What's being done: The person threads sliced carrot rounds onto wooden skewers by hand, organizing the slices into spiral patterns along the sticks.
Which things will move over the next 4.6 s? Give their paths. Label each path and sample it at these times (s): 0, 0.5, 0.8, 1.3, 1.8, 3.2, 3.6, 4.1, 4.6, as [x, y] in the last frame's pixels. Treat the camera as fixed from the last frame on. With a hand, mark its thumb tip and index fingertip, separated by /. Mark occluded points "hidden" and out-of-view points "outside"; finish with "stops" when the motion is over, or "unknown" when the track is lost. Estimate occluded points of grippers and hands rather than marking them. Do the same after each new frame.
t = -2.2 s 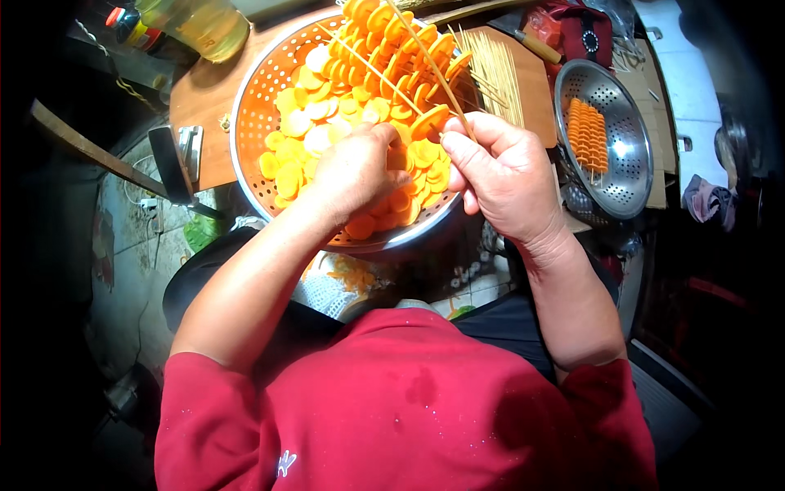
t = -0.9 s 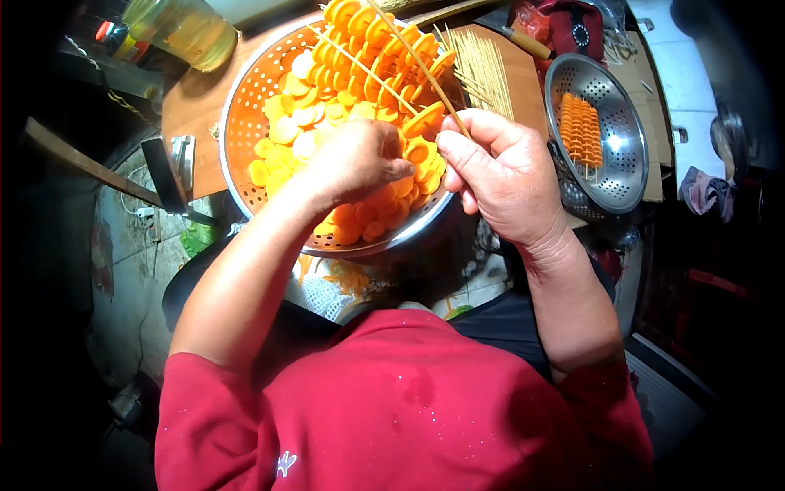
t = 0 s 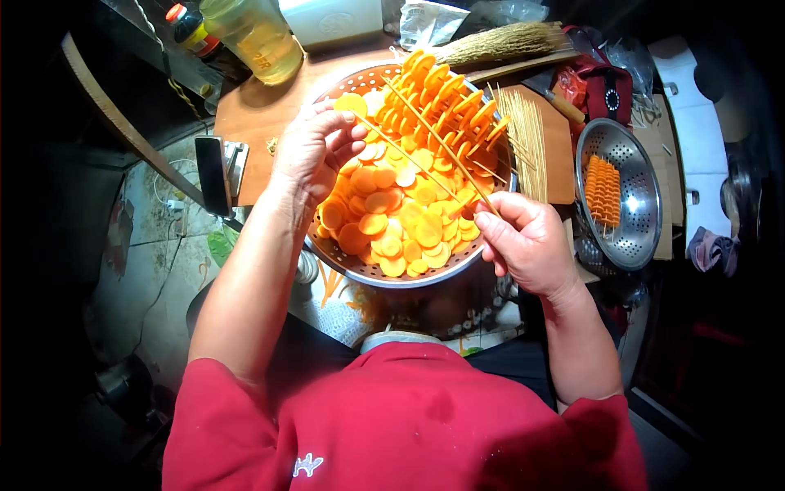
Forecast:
wooden skewer with carrot slices: [415, 163] [416, 165] [418, 163] [429, 157] [435, 151] [420, 163] [445, 132] [434, 141] [427, 140]
wooden skewer: [439, 140] [440, 141] [450, 131] [459, 130] [470, 128] [453, 129] [488, 117] [480, 132] [471, 130]
round carrot slice: [351, 107] [348, 105] [375, 119] [444, 171] [454, 168] [439, 178] [461, 155] [455, 165] [449, 163]
round carrot slice: hidden hidden hidden hidden hidden [425, 158] [448, 135] [442, 146] [435, 144]
left hand: [350, 115]/[345, 99] [346, 112]/[340, 102] [377, 137]/[370, 125] [435, 190]/[431, 167] [422, 239]/[418, 221] [416, 170]/[409, 157] [416, 167]/[415, 146] [437, 249]/[438, 238] [429, 245]/[432, 232]
right hand: [482, 215]/[474, 222] [485, 217]/[473, 220] [481, 213]/[469, 218] [476, 203]/[467, 210] [485, 202]/[473, 205] [471, 210]/[460, 214] [490, 189]/[478, 200] [488, 198]/[474, 203] [481, 194]/[468, 201]

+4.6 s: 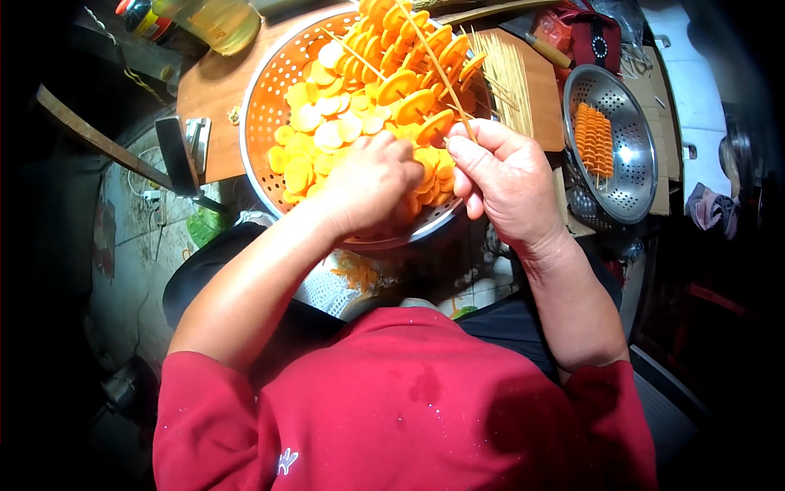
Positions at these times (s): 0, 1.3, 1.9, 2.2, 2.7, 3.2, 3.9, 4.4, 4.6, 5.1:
wooden skewer with carrot slices: [388, 82] [392, 97] [378, 114] [375, 114] [377, 114] [372, 118] [377, 111] [390, 105] [395, 87] [391, 103]
wooden skewer: [438, 66] [430, 64] [410, 84] [407, 81] [408, 82] [403, 86] [412, 79] [421, 62] [440, 62] [428, 68]
round carrot slice: [415, 106] [416, 115] [407, 133] [409, 135] [410, 135] [405, 139] [409, 133] [415, 120] [422, 109] [416, 121]
round carrot slice: [397, 86] [396, 98] [386, 117] [387, 120] [388, 120] [383, 124] [388, 117] [395, 104] [404, 91] [397, 103]
round carrot slice: hidden hidden [313, 62] [307, 61] [309, 60] [301, 62] [344, 78] [379, 89] [386, 74] [378, 87]
left hand: [406, 202]/[408, 187] [355, 142]/[346, 127] [307, 68]/[306, 59] [301, 68]/[297, 62] [304, 68]/[300, 62] [299, 73]/[294, 70] [340, 90]/[333, 84] [366, 109]/[358, 93] [369, 127]/[368, 118] [377, 126]/[367, 122]
right hand: [456, 138]/[441, 148] [458, 147]/[444, 153] [451, 163]/[442, 171] [454, 166]/[440, 173] [454, 165]/[441, 172] [447, 168]/[438, 175] [452, 164]/[440, 178] [457, 152]/[445, 166] [463, 142]/[451, 157] [462, 151]/[452, 171]

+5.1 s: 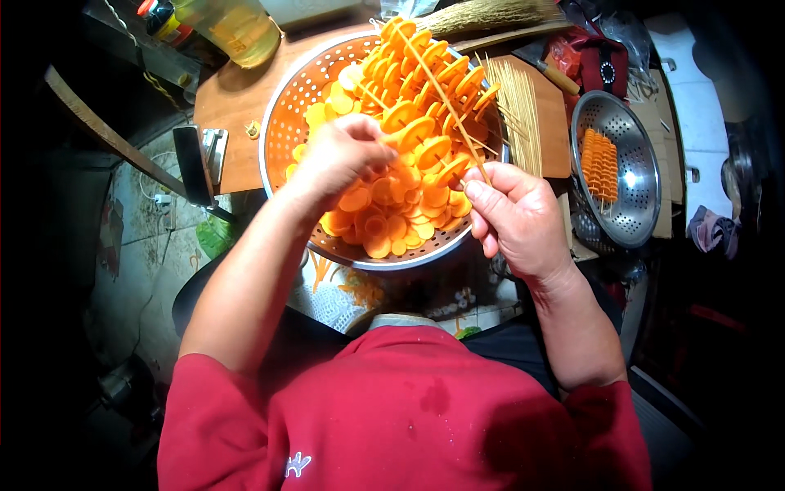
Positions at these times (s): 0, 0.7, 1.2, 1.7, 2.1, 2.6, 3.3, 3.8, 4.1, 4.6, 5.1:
wooden skewer with carrot slices: [411, 133] [385, 142] [395, 136] [416, 113] [419, 113] [413, 115] [384, 144] [388, 146] [387, 136] [389, 141] [391, 145]
wooden skewer: [446, 101] [421, 110] [431, 103] [463, 88] [464, 90] [455, 97] [419, 111] [423, 115] [423, 108] [424, 112] [424, 116]
round carrot slice: [433, 151] [418, 168] [424, 159] [443, 139] [444, 140] [437, 144] [418, 170] stops
round carrot slice: [416, 133] [398, 151] [405, 140] [427, 119] [428, 121] [420, 124] [398, 153] [402, 156] [401, 146] [401, 150] [400, 153]
round carrot slice: [399, 117] [380, 134] [387, 123] [409, 102] [410, 103] [402, 108] [378, 137] [384, 139] [383, 129] [382, 133] [381, 138]
round carrot slice: hidden [314, 84] [374, 106] [393, 88] [394, 90] [385, 94] [359, 122] [364, 123] [366, 113] [365, 119] [365, 124]
round carrot slice: hidden hidden hidden hidden hidden hidden [313, 86] [330, 90] [355, 99] [354, 107] [353, 115]
left hand: [394, 151]/[385, 147] [312, 94]/[308, 86] [366, 117]/[360, 109] [342, 118]/[346, 108] [372, 176]/[366, 169] [377, 194]/[369, 178] [311, 94]/[306, 88] [323, 98]/[318, 89] [345, 107]/[342, 98] [345, 132]/[335, 120] [331, 111]/[326, 106]
right hand: [475, 182]/[465, 199] [461, 193]/[450, 209] [459, 191]/[450, 197] [482, 174]/[466, 180] [484, 177]/[469, 185] [478, 175]/[465, 188] [460, 198]/[449, 202] [459, 201]/[450, 206] [454, 197]/[446, 202] unknown

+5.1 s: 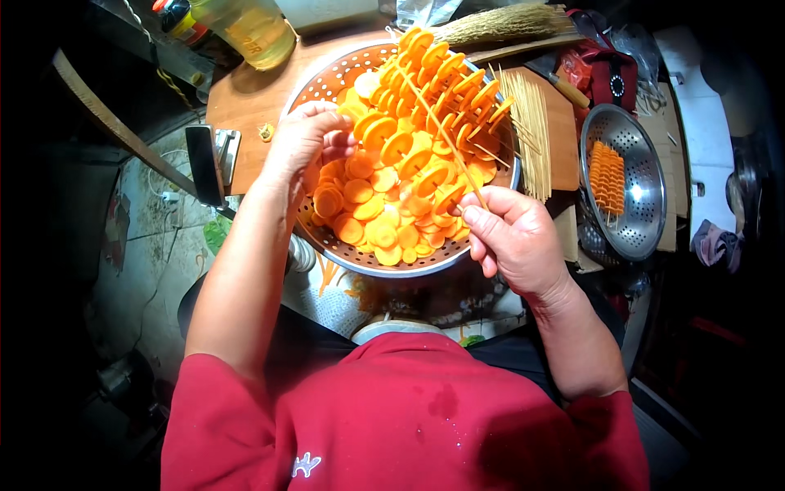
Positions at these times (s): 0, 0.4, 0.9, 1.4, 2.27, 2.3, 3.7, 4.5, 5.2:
wooden skewer with carrot slices: [406, 155] [394, 157] [396, 159] [403, 144] [395, 155] [394, 155] [387, 159] [390, 156] [437, 152]
wooden skewer: [439, 126] [430, 130] [431, 129] [444, 116] [432, 128] [431, 128] [426, 138] [425, 135] [462, 134]
round carrot slice: [430, 180] [422, 183] [422, 185] [429, 172] [422, 184] [421, 184] [416, 192] [419, 189] hidden
round carrot slice: [345, 115] [331, 98] [354, 105] [361, 99] [352, 112] [350, 112] [351, 114] [357, 114] hidden
round carrot slice: hidden hidden hidden hidden [332, 96] [331, 97] [345, 99] [349, 102] hidden
left hand: [345, 117]/[340, 112] [329, 106]/[326, 97] [344, 109]/[340, 106] [337, 104]/[342, 97] [328, 101]/[324, 91] [328, 101]/[324, 91] [331, 106]/[331, 102] [335, 107]/[342, 105] [503, 378]/[537, 364]
right hand: [473, 207]/[459, 213] [461, 209]/[453, 219] [459, 216]/[446, 218] [468, 203]/[458, 203] [465, 214]/[451, 219] [464, 214]/[450, 220] [453, 224]/[444, 230] [452, 221]/[441, 228] [499, 189]/[493, 189]

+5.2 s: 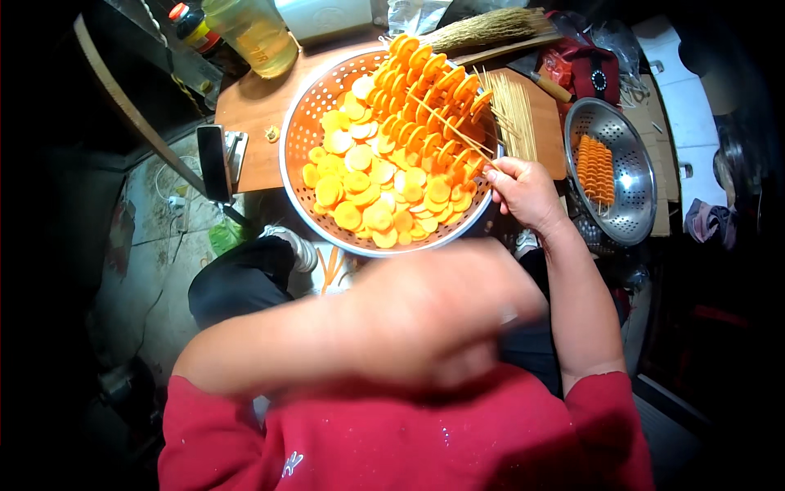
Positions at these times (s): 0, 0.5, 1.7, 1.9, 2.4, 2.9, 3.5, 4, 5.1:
wooden skewer with carrot slices: [429, 144] [434, 184] [412, 138] stops
wooden skewer: [451, 126] [454, 142] [418, 155] [410, 155] [389, 154] [390, 160] [396, 156] [388, 166] [385, 141]
round carrot slice: hidden hidden hidden hidden hidden hidden hidden [329, 141] [382, 133]
left hand: [495, 324]/[527, 308] outside [363, 165]/[352, 150] [358, 165]/[344, 155] [351, 155]/[345, 157] [332, 160]/[334, 151] [319, 152]/[324, 140] [333, 143]/[329, 138] [380, 149]/[373, 136]
right hand: [488, 174]/[483, 176] [500, 175]/[498, 177] [464, 184]/[472, 195] [457, 181]/[463, 194] [436, 184]/[433, 189] [437, 181]/[431, 186] [446, 182]/[438, 185] [430, 188]/[422, 196] [431, 181]/[420, 185]

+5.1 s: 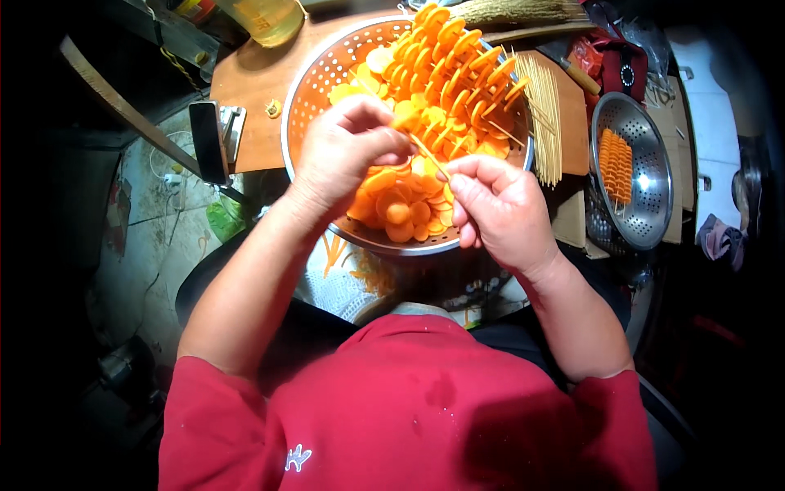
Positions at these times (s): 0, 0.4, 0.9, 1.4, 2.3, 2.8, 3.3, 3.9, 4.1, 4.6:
wooden skewer: [407, 130] [400, 118] [416, 97] [396, 117] [382, 142] [401, 142] [414, 132] [417, 103] [410, 108] [384, 139]
round carrot slice: [404, 119] [413, 131] [450, 145] [441, 160] [439, 184] [444, 179] [441, 157] [454, 148] [451, 151] [436, 183]
round carrot slice: hidden hidden hidden hidden [316, 82] [359, 98] [427, 139] [439, 129] [435, 134] [416, 166]
left hand: [400, 138]/[392, 123] [409, 145]/[403, 126] [342, 114]/[348, 99] [361, 149]/[352, 141] [312, 86]/[312, 80] [356, 107]/[350, 98] [418, 149]/[411, 137] [377, 155]/[377, 138] [377, 151]/[371, 142] [317, 91]/[314, 84]
right hand: [457, 180]/[444, 182] [451, 181]/[438, 180] [468, 165]/[455, 164] [458, 181]/[447, 176] [450, 200]/[440, 198] [456, 192]/[447, 193] [461, 178]/[445, 176] [470, 166]/[459, 166] [468, 174]/[456, 175] [457, 196]/[442, 196]

